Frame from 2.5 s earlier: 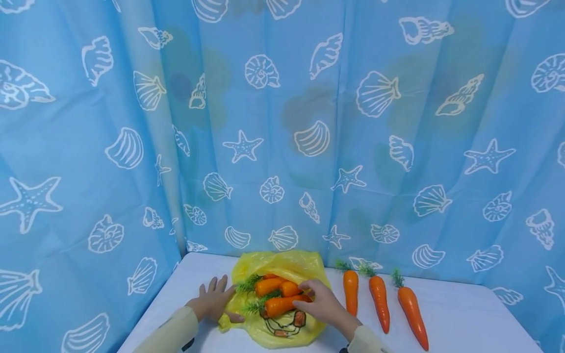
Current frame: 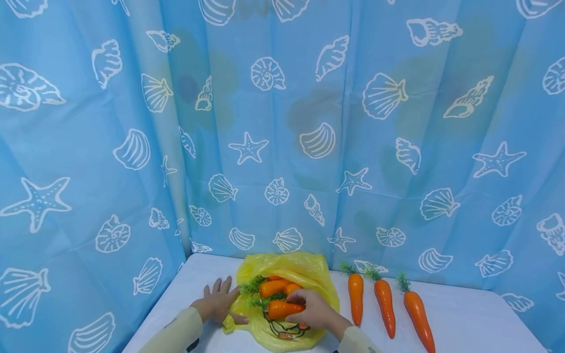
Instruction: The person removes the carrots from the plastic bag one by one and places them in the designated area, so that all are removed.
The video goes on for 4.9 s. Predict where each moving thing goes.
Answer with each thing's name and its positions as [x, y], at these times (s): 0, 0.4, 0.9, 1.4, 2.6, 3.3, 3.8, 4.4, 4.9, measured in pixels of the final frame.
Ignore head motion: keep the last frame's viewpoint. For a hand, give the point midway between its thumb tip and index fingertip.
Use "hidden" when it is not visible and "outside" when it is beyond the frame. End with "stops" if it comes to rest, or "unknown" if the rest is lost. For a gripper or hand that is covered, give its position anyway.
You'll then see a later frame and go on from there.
orange toy carrot with green leaves: [284, 310] [283, 311] [281, 317] [280, 317] [292, 294] [305, 292] [311, 292] [325, 293] [347, 295]
right hand: [289, 304] [286, 308] [280, 314] [279, 314] [288, 285] [300, 282] [304, 282] [320, 284] [340, 285]

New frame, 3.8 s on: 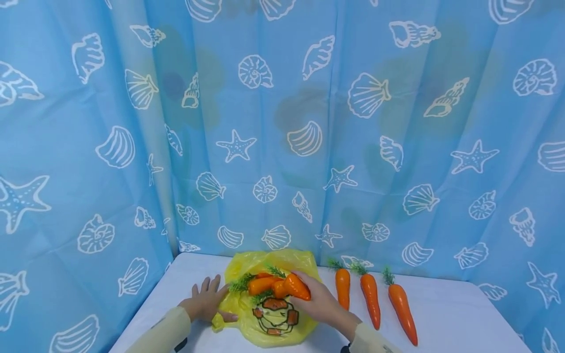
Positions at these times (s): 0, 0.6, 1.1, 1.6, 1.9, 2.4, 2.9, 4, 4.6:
orange toy carrot with green leaves: [299, 287] [313, 289] [335, 290] [355, 286] [367, 281] [384, 282] [394, 284] [421, 294] [428, 302]
right hand: [293, 279] [308, 279] [328, 280] [349, 276] [359, 272] [376, 272] [385, 274] [412, 283] [419, 294]

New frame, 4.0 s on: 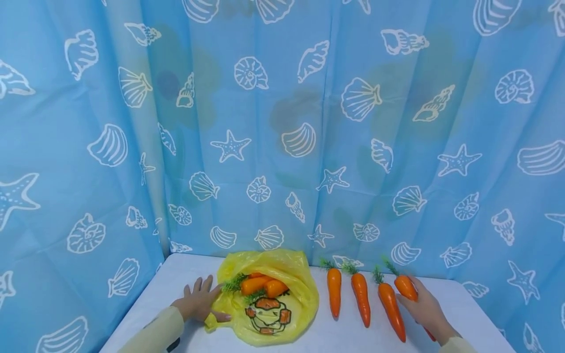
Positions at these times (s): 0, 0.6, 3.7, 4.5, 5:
orange toy carrot with green leaves: [410, 292] [414, 298] hidden [412, 305] [407, 309]
right hand: [401, 282] [407, 291] unknown

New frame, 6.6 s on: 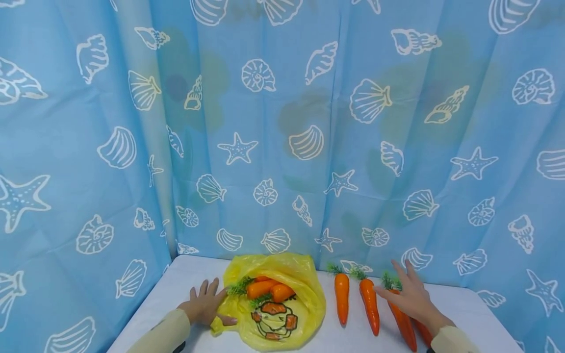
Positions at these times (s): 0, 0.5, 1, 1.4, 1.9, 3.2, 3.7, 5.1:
right hand: [384, 270] [370, 270] [358, 271] [344, 269] [328, 270] [303, 279] [297, 282] [282, 285]

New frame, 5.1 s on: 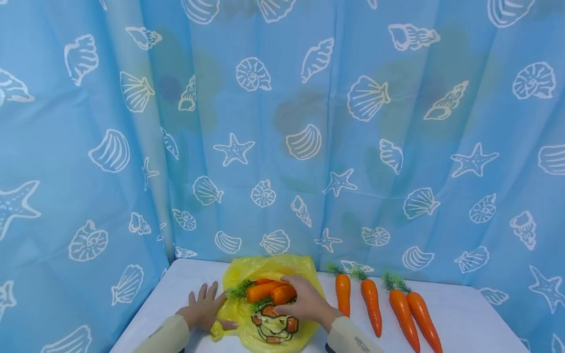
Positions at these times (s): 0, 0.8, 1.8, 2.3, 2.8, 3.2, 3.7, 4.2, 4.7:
orange toy carrot with green leaves: [283, 294] [283, 294] [286, 300] [286, 300] [285, 301] [285, 300] [287, 303] [283, 313] [271, 311]
right hand: [281, 288] [282, 292] [283, 297] [283, 296] [284, 298] [284, 297] [284, 301] [287, 311] [272, 312]

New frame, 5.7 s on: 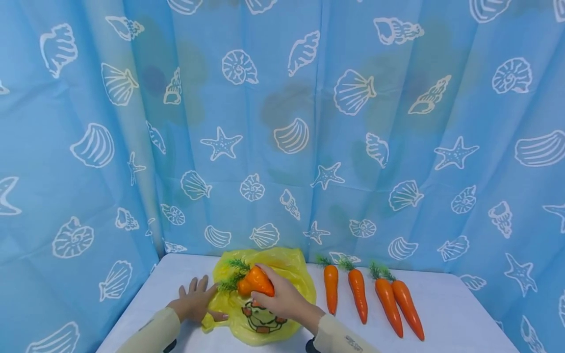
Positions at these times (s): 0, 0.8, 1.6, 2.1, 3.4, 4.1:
orange toy carrot with green leaves: [262, 283] [285, 287] [326, 289] [334, 292] [348, 302] [349, 309]
right hand: [258, 273] [279, 273] [320, 275] [332, 280] [346, 294] [349, 305]

